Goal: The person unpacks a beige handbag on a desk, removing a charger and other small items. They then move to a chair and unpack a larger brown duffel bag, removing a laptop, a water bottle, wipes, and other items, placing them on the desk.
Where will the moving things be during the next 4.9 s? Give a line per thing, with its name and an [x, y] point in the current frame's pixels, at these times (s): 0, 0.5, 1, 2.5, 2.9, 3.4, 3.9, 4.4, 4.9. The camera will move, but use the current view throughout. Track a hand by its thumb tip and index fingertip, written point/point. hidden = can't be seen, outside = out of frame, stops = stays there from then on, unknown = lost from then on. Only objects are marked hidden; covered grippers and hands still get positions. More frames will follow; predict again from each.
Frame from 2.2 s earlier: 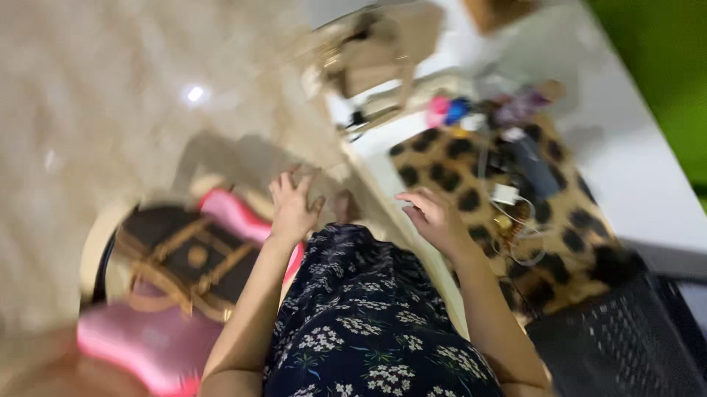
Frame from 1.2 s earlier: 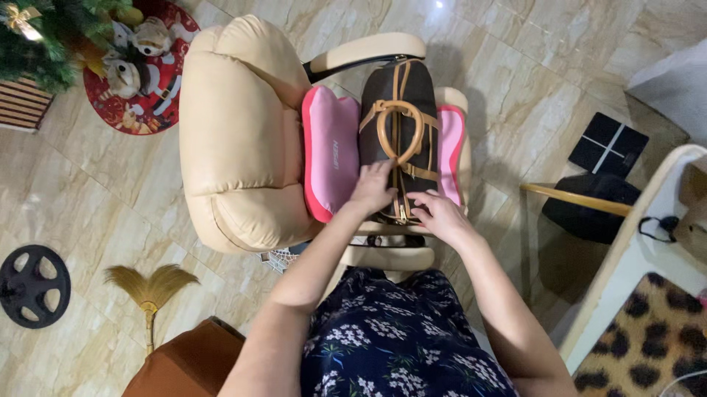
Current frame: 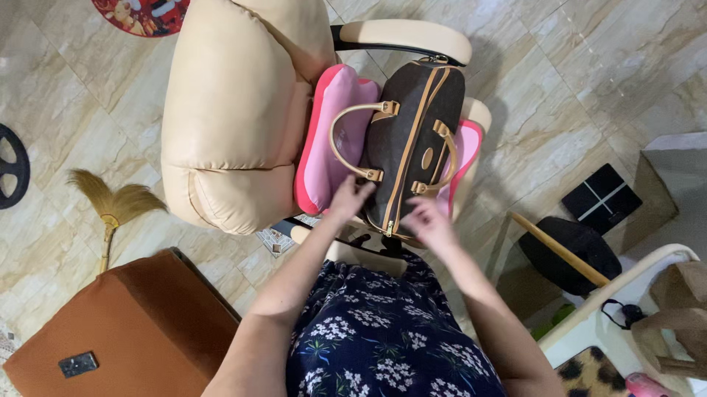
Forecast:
brown duffel bag with tan handles: [413, 149] [413, 145] [412, 151] [411, 158] [409, 154] [406, 155] [410, 155] [411, 160] [407, 163]
left hand: [371, 185]/[358, 180] [398, 198]/[364, 174] [395, 191]/[366, 177] [386, 182]/[393, 163] [375, 167]/[384, 134] [376, 173]/[386, 137] [377, 183]/[381, 139] [373, 187]/[377, 144] [378, 161]/[402, 128]
right hand: [407, 222]/[410, 203] [384, 238]/[377, 223] [393, 221]/[394, 218] [417, 146]/[421, 128] [403, 168]/[422, 141] [390, 168]/[402, 144] [385, 142]/[404, 132] [393, 155]/[415, 144] [392, 167]/[414, 155]

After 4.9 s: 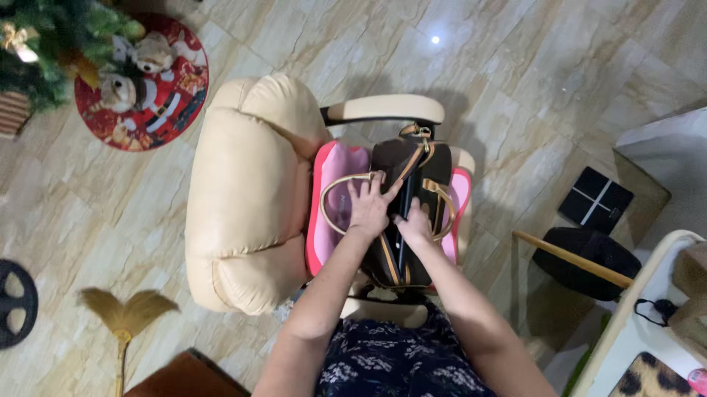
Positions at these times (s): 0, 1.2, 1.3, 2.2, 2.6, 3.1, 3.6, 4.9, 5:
brown duffel bag with tan handles: [407, 210] [400, 203] [399, 204] [402, 168] stops
closed black Toshiba laptop: [404, 210] [416, 196] [417, 197] [439, 303] [449, 384] outside outside outside outside
left hand: [383, 217]/[398, 183] [396, 281]/[395, 277] [388, 284]/[398, 279] [433, 233]/[465, 247] [480, 305]/[506, 332] outside outside outside outside
right hand: [396, 218]/[413, 202] [403, 199]/[421, 187] [407, 201]/[424, 188] [408, 346]/[421, 329] outside outside outside outside outside

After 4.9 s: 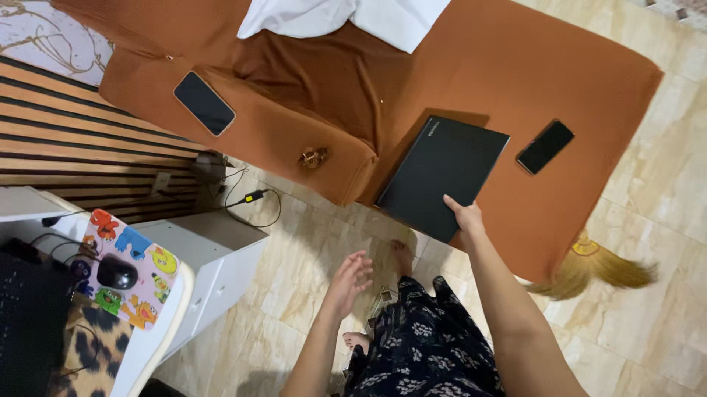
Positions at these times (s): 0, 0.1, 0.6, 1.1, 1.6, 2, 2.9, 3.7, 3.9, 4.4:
closed black Toshiba laptop: [444, 179] [436, 171] [429, 168] [429, 167] [429, 167] hidden hidden hidden hidden hidden
left hand: [358, 259]/[365, 254] [359, 257]/[365, 252] [359, 249]/[365, 244] [316, 271]/[323, 262] outside outside outside outside outside outside
right hand: [446, 199]/[455, 193] [437, 189]/[447, 184] [434, 198]/[450, 188] [369, 201]/[369, 183] outside outside outside outside outside outside

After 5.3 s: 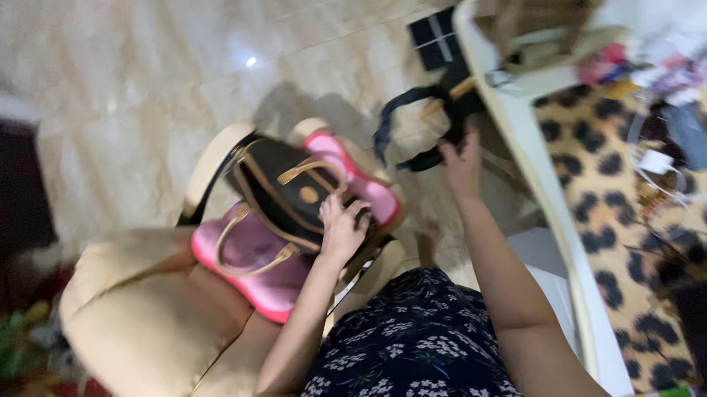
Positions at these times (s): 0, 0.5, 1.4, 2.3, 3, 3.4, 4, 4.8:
brown duffel bag with tan handles: [296, 196] [314, 197] [295, 201] stops
black headband: [420, 127] [552, 110] stops
left hand: [366, 219]/[366, 206] [423, 206]/[424, 190] [316, 253]/[311, 257] [288, 263]/[290, 253] [292, 266]/[291, 250] [293, 269]/[293, 253] [293, 270]/[293, 250] [302, 239]/[288, 232]
right hand: [443, 143]/[457, 125] [566, 130]/[573, 131] [315, 237]/[296, 218] [311, 231]/[298, 212] [304, 220]/[303, 205] [287, 220]/[289, 208] [292, 219]/[298, 216] [318, 223]/[316, 225]

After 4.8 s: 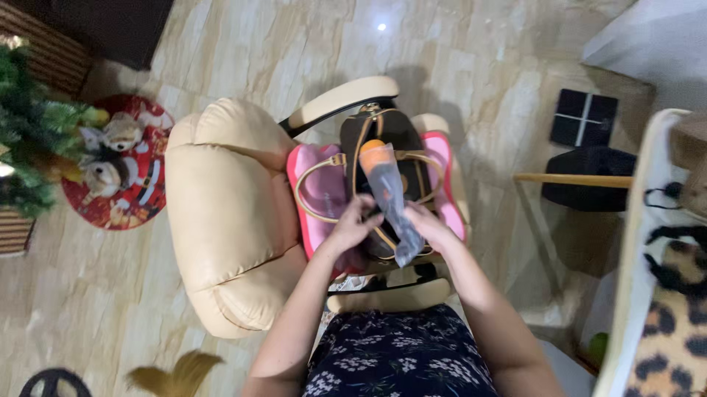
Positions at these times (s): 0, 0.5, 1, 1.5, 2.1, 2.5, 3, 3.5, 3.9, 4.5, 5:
plastic-wrapped bottle with orange cap: [390, 198] [486, 249] [574, 393] outside outside outside stops
left hand: [385, 216]/[376, 201] [488, 261]/[496, 216] [545, 391]/[570, 360] outside outside [500, 355]/[504, 335] [386, 249]/[383, 230] [372, 250]/[379, 231] [375, 242]/[381, 237] [370, 248]/[378, 240] [366, 248]/[379, 236]
right hand: [401, 210]/[395, 211] [514, 273]/[530, 255] outside outside outside outside [434, 250]/[431, 235] [433, 217]/[433, 193] [419, 225]/[410, 219] [400, 201]/[400, 192] [379, 201]/[395, 187]

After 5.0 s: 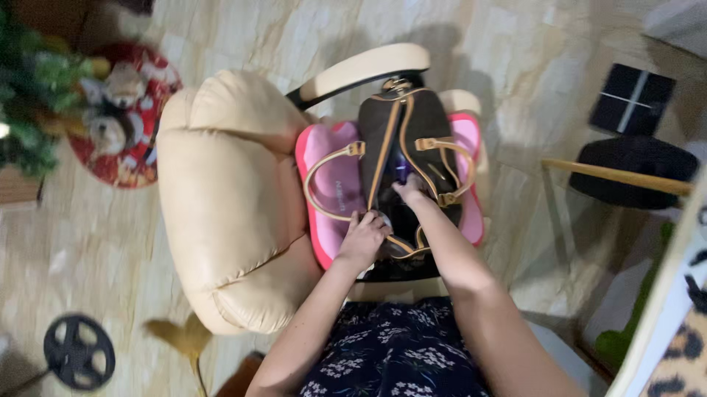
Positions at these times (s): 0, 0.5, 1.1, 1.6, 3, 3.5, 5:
brown duffel bag with tan handles: [407, 179] [445, 180] [479, 210] [479, 210] [431, 188] [428, 180] [439, 180]
small purple spray bottle: [402, 168] [520, 207] outside outside hidden hidden outside
left hand: [372, 242]/[388, 229] [466, 278]/[483, 250] [610, 339]/[624, 317] [600, 330]/[608, 308] [450, 239]/[436, 222] [478, 241]/[456, 236] [494, 162]/[471, 192]
right hand: [390, 184]/[409, 169] [481, 209]/[513, 180] outside outside [465, 151]/[455, 147] [448, 173]/[432, 175] [461, 157]/[433, 167]

